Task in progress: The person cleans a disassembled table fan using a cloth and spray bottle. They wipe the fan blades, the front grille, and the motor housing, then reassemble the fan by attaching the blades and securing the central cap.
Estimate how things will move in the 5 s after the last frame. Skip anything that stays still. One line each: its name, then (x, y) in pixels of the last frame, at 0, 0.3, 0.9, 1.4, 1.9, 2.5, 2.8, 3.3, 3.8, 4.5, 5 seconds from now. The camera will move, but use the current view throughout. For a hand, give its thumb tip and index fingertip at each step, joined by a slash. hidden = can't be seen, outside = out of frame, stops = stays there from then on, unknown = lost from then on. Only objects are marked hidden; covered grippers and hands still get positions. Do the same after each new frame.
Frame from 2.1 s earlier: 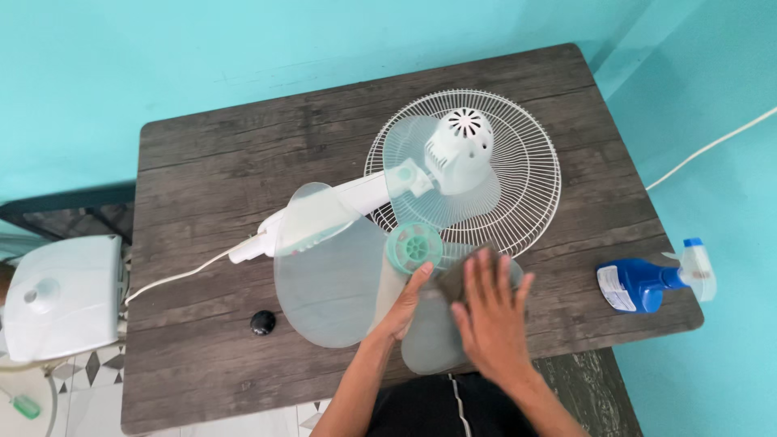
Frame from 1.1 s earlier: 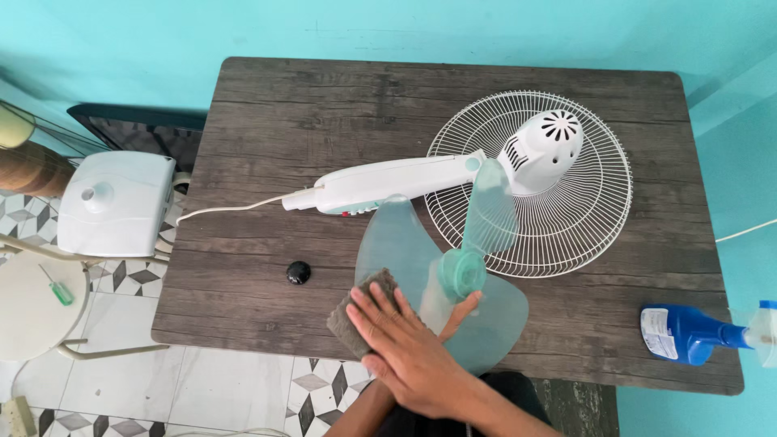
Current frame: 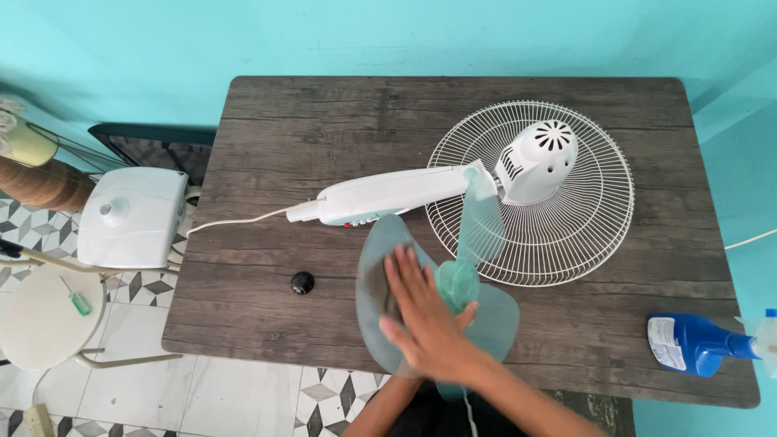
translucent green three-blade fan propeller: (456, 284) (460, 285) (446, 279) (444, 281) (446, 284) (480, 305) (469, 293) (472, 248) (448, 278) (434, 255) (437, 267)
gray-brown cleaning cloth: (388, 286) (413, 292) (418, 315) (432, 309) (458, 301) (569, 313) (563, 301) (561, 283) (531, 281) (465, 323) (516, 273)
left hand: (468, 319)/(414, 284) (472, 330)/(453, 291) (439, 322)/(435, 284) (449, 313)/(449, 276) (446, 307)/(445, 274) (443, 318)/(472, 279) (439, 300)/(481, 280) (452, 323)/(427, 287) (441, 307)/(442, 294) (438, 287)/(437, 262) (440, 293)/(447, 265)
right hand: (385, 324)/(396, 260) (404, 318)/(427, 266) (438, 334)/(413, 298) (437, 342)/(436, 295) (460, 319)/(470, 285) (617, 279)/(565, 279) (571, 271)/(560, 262) (578, 254)/(571, 241) (540, 262)/(534, 249) (441, 351)/(445, 310) (514, 278)/(514, 249)

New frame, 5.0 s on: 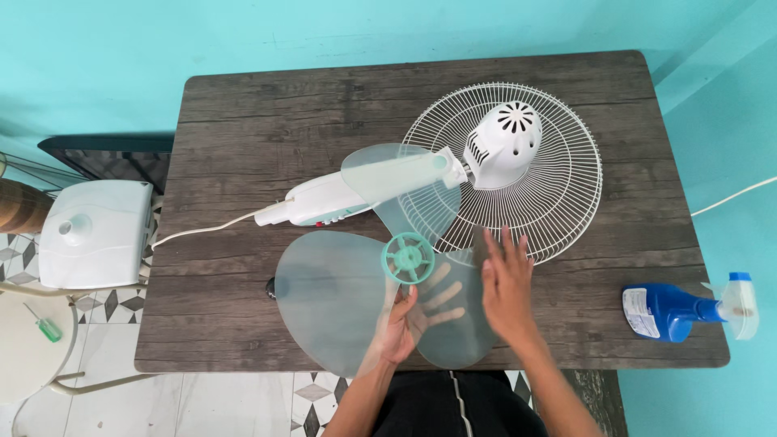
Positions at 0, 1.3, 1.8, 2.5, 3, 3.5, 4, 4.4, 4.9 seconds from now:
translucent green three-blade fan propeller: (408, 259) (425, 265) (441, 286) (453, 288) (459, 297) (441, 290) (475, 300) (460, 290) (456, 296)
gray-brown cleaning cloth: (488, 256) (534, 247) (492, 193) (469, 182) (499, 177) (499, 257) (521, 176) (471, 237) (538, 246)
left hand: (412, 285)/(419, 255) (426, 293)/(434, 268) (441, 314)/(452, 287) (451, 317)/(456, 283) (455, 330)/(460, 288) (441, 320)/(453, 298) (468, 334)/(474, 288) (455, 323)/(461, 283) (454, 326)/(462, 295)
right hand: (486, 262)/(484, 231) (532, 262)/(531, 233) (484, 210)/(475, 183) (466, 202)/(451, 179) (498, 181)/(488, 162) (497, 275)/(483, 252) (516, 191)/(514, 156) (470, 274)/(452, 240) (519, 273)/(533, 228)

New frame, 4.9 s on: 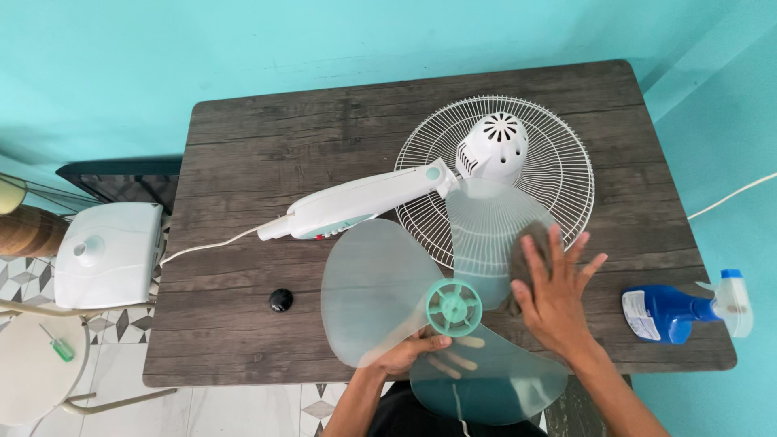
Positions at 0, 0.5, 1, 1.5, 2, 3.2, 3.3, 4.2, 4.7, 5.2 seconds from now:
translucent green three-blade fan propeller: (453, 307) (453, 306) (455, 298) (492, 300) (473, 296) (441, 288) (438, 288) (426, 273) (440, 285) (465, 277)
gray-brown cleaning cloth: (532, 257) (510, 280) (603, 231) (386, 327) (448, 233) (473, 335) (526, 315) (534, 338) (506, 348) (508, 356)
left hand: (451, 337)/(459, 306) (452, 336)/(464, 317) (455, 326)/(460, 296) (488, 331)/(474, 309) (480, 333)/(479, 302) (440, 323)/(439, 302) (442, 317)/(448, 297) (390, 290)/(414, 271) (408, 304)/(417, 286) (452, 328)/(430, 307)
right hand: (514, 283)/(526, 240) (488, 315)/(496, 261) (584, 246)/(620, 205) (371, 375)/(368, 308) (444, 242)/(455, 210) (501, 334)/(486, 302) (546, 325)/(531, 290) (568, 292)/(507, 302) (482, 344)/(480, 331) (490, 343)/(484, 329)

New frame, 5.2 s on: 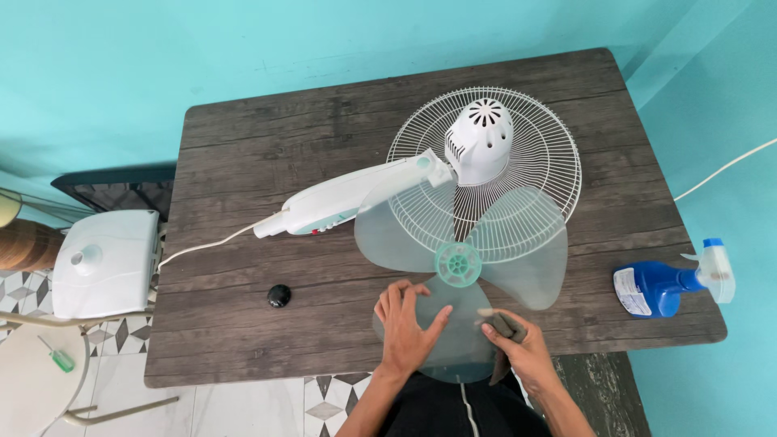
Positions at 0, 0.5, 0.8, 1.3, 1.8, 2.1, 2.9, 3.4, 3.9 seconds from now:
translucent green three-blade fan propeller: (458, 263) (449, 267) (464, 273) (460, 273) (465, 281) (466, 281) (456, 276) (461, 260) (462, 272)
gray-brown cleaning cloth: (504, 339) (503, 336) (499, 292) (466, 278) (468, 285) (474, 279) (468, 309) (537, 300) (576, 322)
left hand: (447, 313)/(425, 293) (447, 280)/(435, 283) (467, 302)/(446, 276) (467, 308)/(444, 272) (471, 313)/(449, 281) (473, 315)/(449, 290) (452, 305)/(436, 283) (466, 293)/(444, 263) (460, 302)/(440, 276)
right hand: (485, 326)/(479, 314) (486, 336)/(515, 302) (494, 296)/(503, 274) (467, 280)/(466, 265) (483, 299)/(463, 285) (485, 284)/(474, 268) (479, 286)/(462, 278) (573, 273)/(557, 279) (564, 277)/(562, 270)

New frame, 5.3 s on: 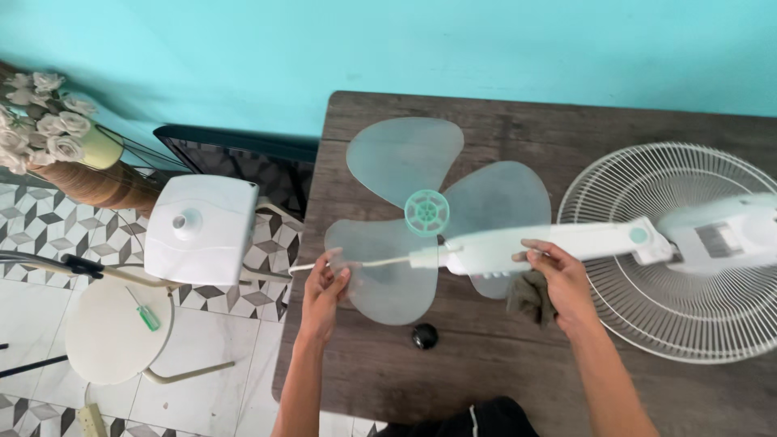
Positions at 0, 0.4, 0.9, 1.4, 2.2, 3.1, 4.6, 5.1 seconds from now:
translucent green three-blade fan propeller: (426, 212) (389, 160) (382, 162) stops
gray-brown cleaning cloth: (529, 299) (481, 218) (458, 215) (461, 215) (524, 372) outside outside outside
round black fan cap: (424, 336) (424, 336) (424, 336) (424, 336) (434, 336) (693, 404) outside (758, 391)
left hand: (346, 270)/(341, 249) (331, 213)/(325, 201) (328, 208)/(318, 198) (326, 208)/(303, 197) (440, 352)/(435, 319) (707, 429)/(710, 395) outside outside/(765, 369)
right hand: (529, 253)/(522, 244) (475, 187)/(472, 181) (455, 190)/(456, 188) (461, 188)/(469, 185) (549, 353)/(534, 345) outside/(754, 425) outside/(760, 404) outside

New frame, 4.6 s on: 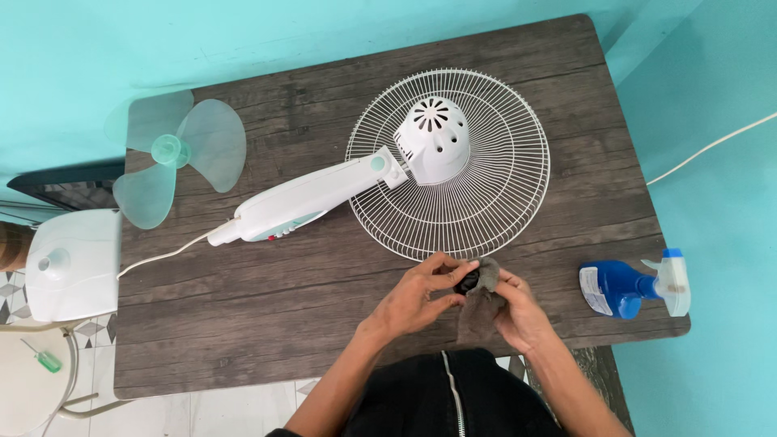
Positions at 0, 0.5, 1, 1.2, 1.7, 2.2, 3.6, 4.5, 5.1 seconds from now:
gray-brown cleaning cloth: (482, 301) (483, 286) (484, 270) (455, 277) (452, 267) (447, 275) (489, 285) (463, 294) hidden
round black fan cap: (467, 280) (447, 262) (446, 260) (437, 257) hidden hidden (462, 290) (396, 286) (330, 279)
left hand: (465, 308)/(481, 264) (445, 271)/(450, 242) (431, 254)/(447, 239) (434, 255)/(442, 240) (440, 271)/(442, 250) (440, 274)/(448, 265) (459, 294)/(469, 276) (392, 290)/(393, 277) (312, 284)/(317, 273)
right hand: (490, 279)/(478, 272) (498, 281)/(493, 277) (499, 284)/(500, 259) (457, 300)/(464, 254) (453, 297)/(458, 248) (464, 304)/(452, 256) (504, 255)/(479, 272) (474, 300)/(462, 286) (330, 302)/(335, 262)

